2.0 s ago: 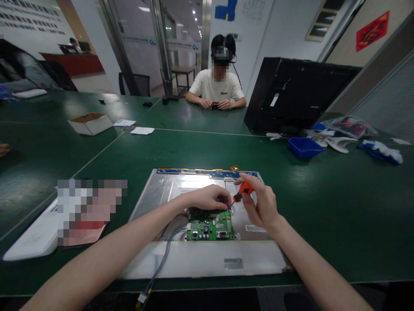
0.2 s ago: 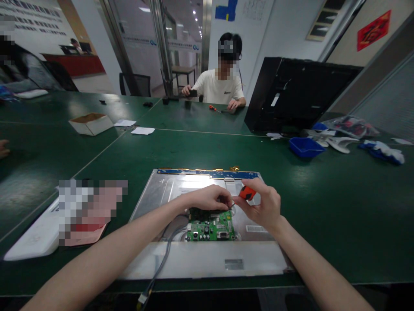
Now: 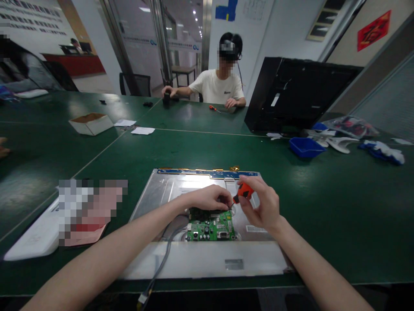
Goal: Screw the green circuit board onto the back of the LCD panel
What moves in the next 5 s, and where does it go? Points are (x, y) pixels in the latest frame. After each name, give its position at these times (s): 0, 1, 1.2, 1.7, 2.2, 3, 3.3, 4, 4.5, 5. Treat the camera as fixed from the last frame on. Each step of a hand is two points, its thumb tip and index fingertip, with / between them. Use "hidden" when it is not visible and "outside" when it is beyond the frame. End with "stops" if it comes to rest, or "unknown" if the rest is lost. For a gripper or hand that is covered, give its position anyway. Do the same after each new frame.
right hand: (240, 196)/(239, 179) (238, 194)/(247, 178) (237, 194)/(245, 182) (240, 196)/(253, 186) (246, 193)/(245, 182) (248, 194)/(246, 183) (244, 190)/(245, 179) (244, 196)/(251, 181) (237, 197)/(251, 184) (243, 193)/(245, 178)

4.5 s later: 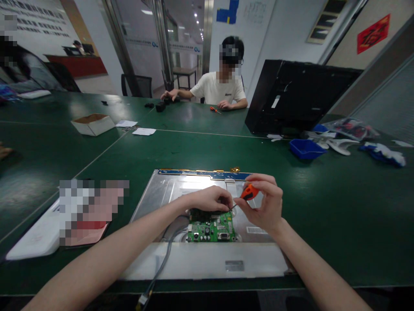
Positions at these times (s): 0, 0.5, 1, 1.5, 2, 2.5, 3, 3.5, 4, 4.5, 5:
right hand: (238, 198)/(252, 185) (244, 195)/(246, 179) (242, 191)/(248, 179) (242, 192)/(254, 182) (240, 196)/(254, 183) (246, 194)/(251, 181) (241, 194)/(253, 183) (241, 198)/(256, 188) (246, 196)/(250, 184) (246, 199)/(253, 189) (242, 198)/(257, 189)

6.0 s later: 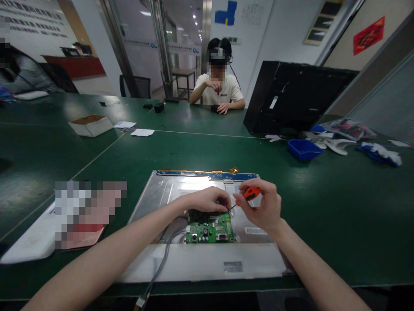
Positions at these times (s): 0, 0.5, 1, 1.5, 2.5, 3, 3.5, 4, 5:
orange and black screwdriver: (246, 197) (242, 194) (239, 192) (239, 194) (245, 196) (237, 191) (240, 191) stops
right hand: (237, 195)/(245, 185) (240, 196)/(246, 175) (239, 193)/(241, 179) (238, 194)/(241, 180) (238, 199)/(251, 186) (246, 194)/(245, 180) (242, 193)/(246, 179) (239, 193)/(246, 177) (241, 194)/(245, 174)

